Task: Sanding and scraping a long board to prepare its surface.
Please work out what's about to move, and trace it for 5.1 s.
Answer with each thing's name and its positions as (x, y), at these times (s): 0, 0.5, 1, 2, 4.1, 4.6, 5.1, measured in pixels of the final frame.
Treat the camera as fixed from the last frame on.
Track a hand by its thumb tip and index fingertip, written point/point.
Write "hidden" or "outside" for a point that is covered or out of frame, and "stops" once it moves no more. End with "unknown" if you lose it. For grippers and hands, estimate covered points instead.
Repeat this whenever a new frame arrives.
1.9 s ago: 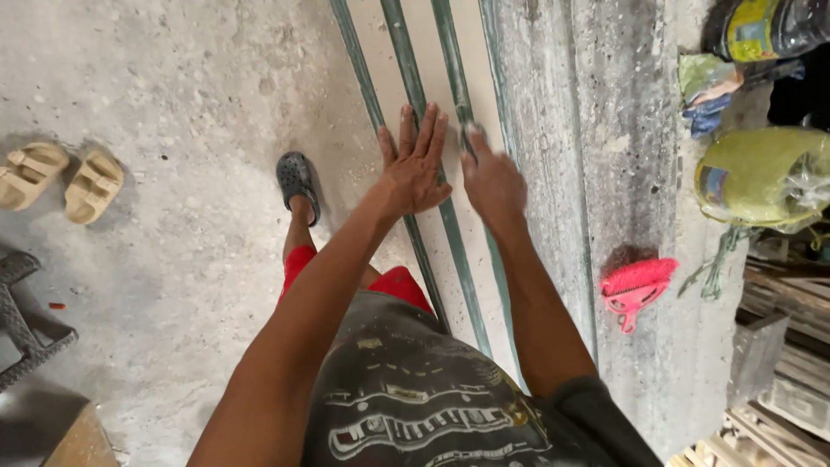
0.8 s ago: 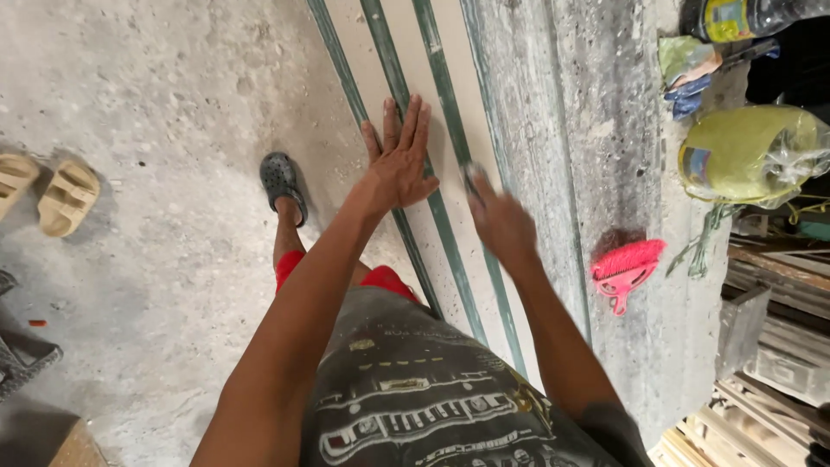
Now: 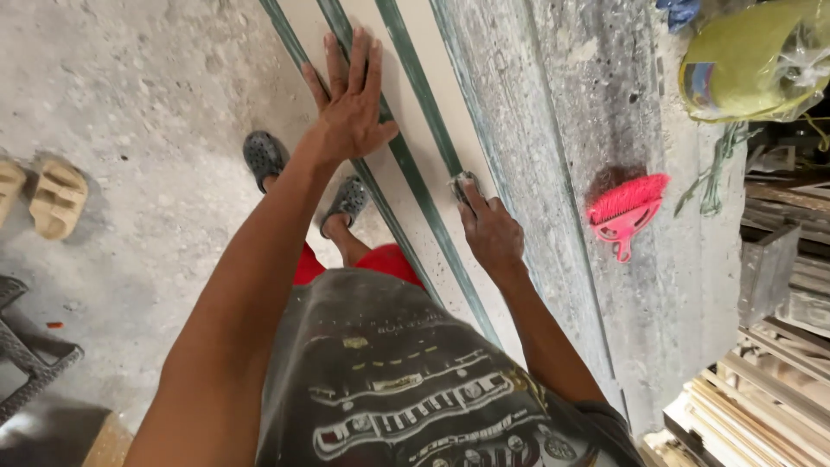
metal scraper with worn wooden handle: (467, 195) (492, 250) (481, 226) (454, 161) (408, 351) (441, 313) (444, 283)
right hand: (465, 210)/(468, 182) (486, 264)/(491, 239) (476, 244)/(483, 220) (447, 180)/(455, 157) (397, 356)/(406, 348) (428, 317)/(449, 310) (430, 293)/(454, 281)

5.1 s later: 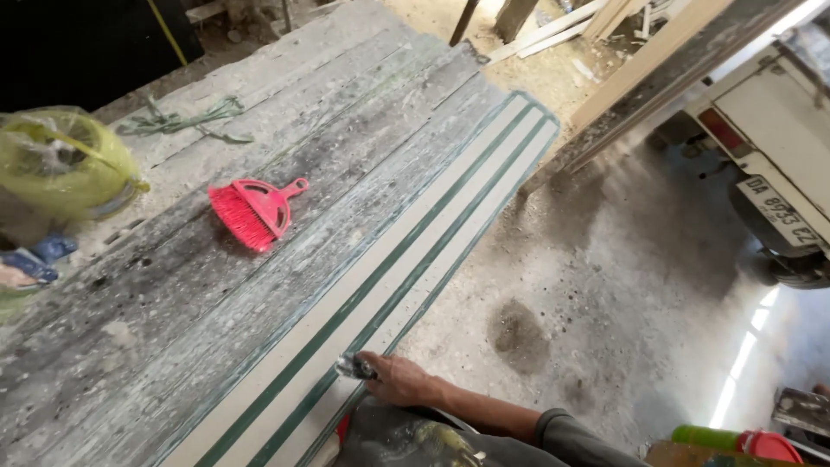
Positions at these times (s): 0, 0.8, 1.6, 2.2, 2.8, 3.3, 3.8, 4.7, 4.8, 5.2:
metal scraper with worn wooden handle: (361, 368) (294, 366) outside outside outside outside outside outside outside outside
left hand: (209, 433)/(183, 427) outside outside outside outside outside outside outside outside outside
right hand: (370, 382)/(358, 356) (301, 374)/(278, 374) outside outside outside outside outside outside outside outside

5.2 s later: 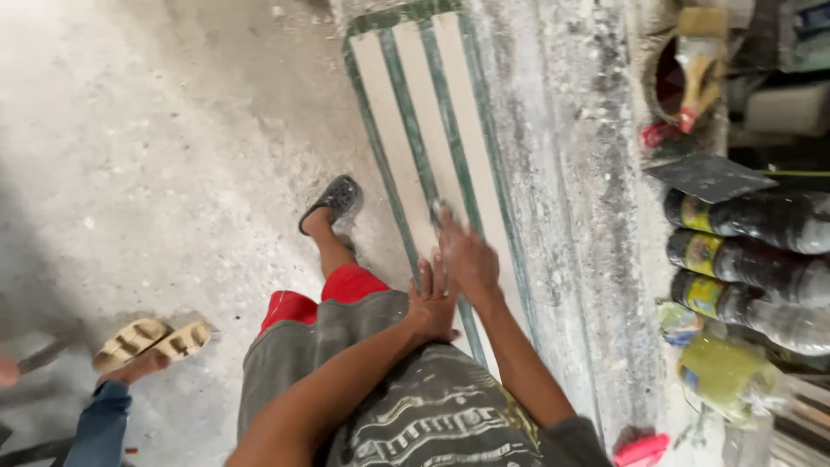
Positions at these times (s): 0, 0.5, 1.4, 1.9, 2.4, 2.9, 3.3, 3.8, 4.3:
metal scraper with worn wooden handle: (444, 219) (455, 157) (462, 279) (441, 218) (429, 173) (417, 138) (420, 145) (399, 59) (393, 56)
left hand: (456, 336)/(451, 274) (434, 278)/(449, 254) (406, 181)/(404, 102) (401, 186)/(406, 104) (388, 191)/(388, 94) (390, 189)/(380, 94) (390, 192)/(381, 101) (373, 121)/(382, 70) (348, 61)/(340, 49)
right hand: (441, 237)/(441, 211) (449, 167)/(455, 139) (454, 289)/(458, 263) (436, 226)/(439, 203) (421, 183)/(425, 163) (407, 147)/(412, 130) (409, 153)/(417, 135) (393, 70)/(399, 51) (384, 56)/(397, 47)

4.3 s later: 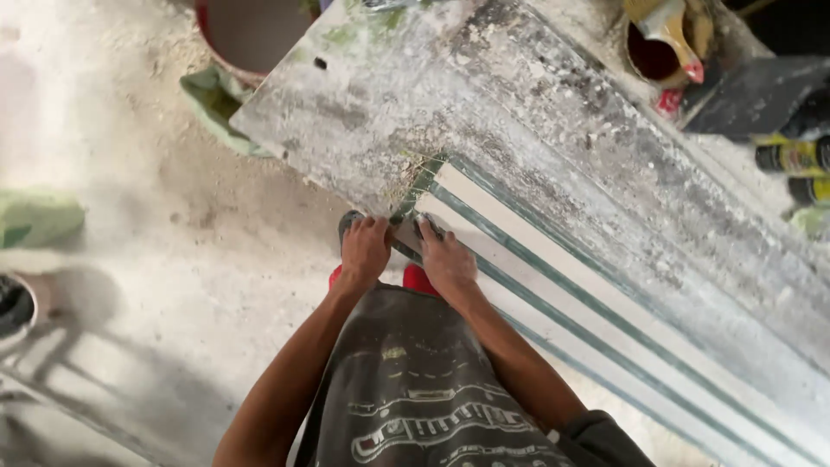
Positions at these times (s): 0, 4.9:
metal scraper with worn wooden handle: (427, 232) (715, 243)

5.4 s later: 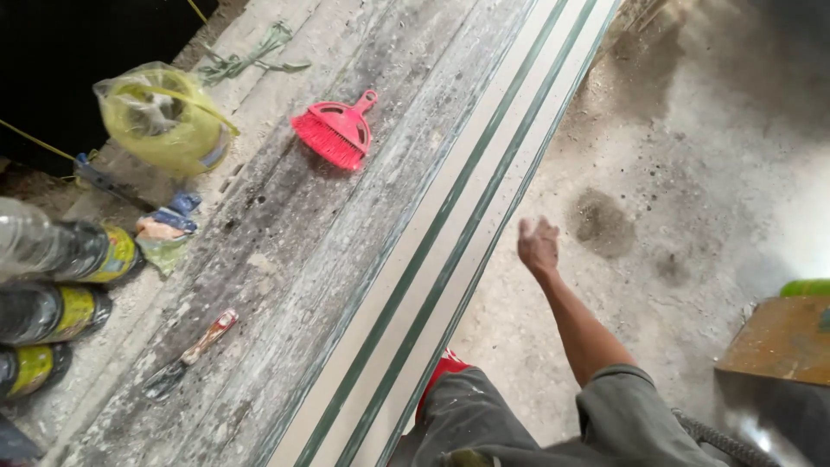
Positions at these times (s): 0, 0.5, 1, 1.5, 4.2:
red plastic hand brush: (336, 131) (336, 131) (331, 144) outside (529, 134)
right hand: (520, 219)/(541, 218) (363, 219)/(375, 207) (344, 150)/(353, 153) outside (554, 145)/(547, 142)

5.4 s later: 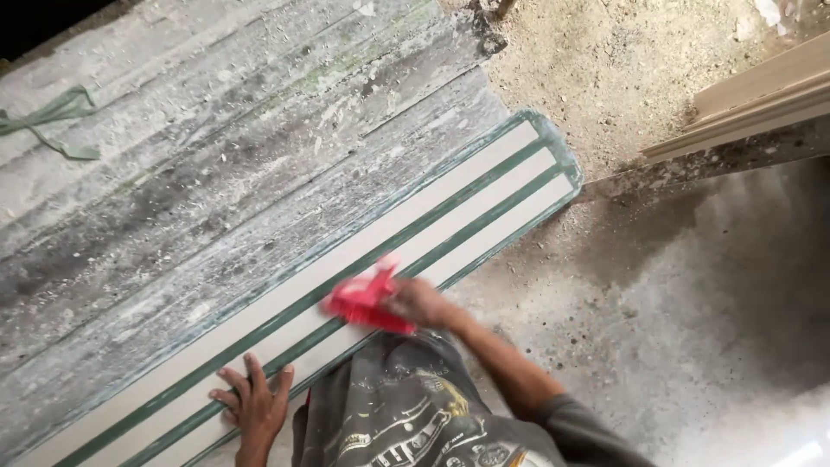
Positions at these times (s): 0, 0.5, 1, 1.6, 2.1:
red plastic hand brush: (367, 301) (647, 152) (315, 291) (30, 342) outside
left hand: (288, 371)/(250, 359) (286, 369)/(250, 356) (238, 417)/(210, 395) outside outside
right hand: (401, 285)/(401, 289) (648, 156)/(653, 159) (344, 281)/(349, 286) (66, 332)/(79, 328) (28, 336)/(38, 322)

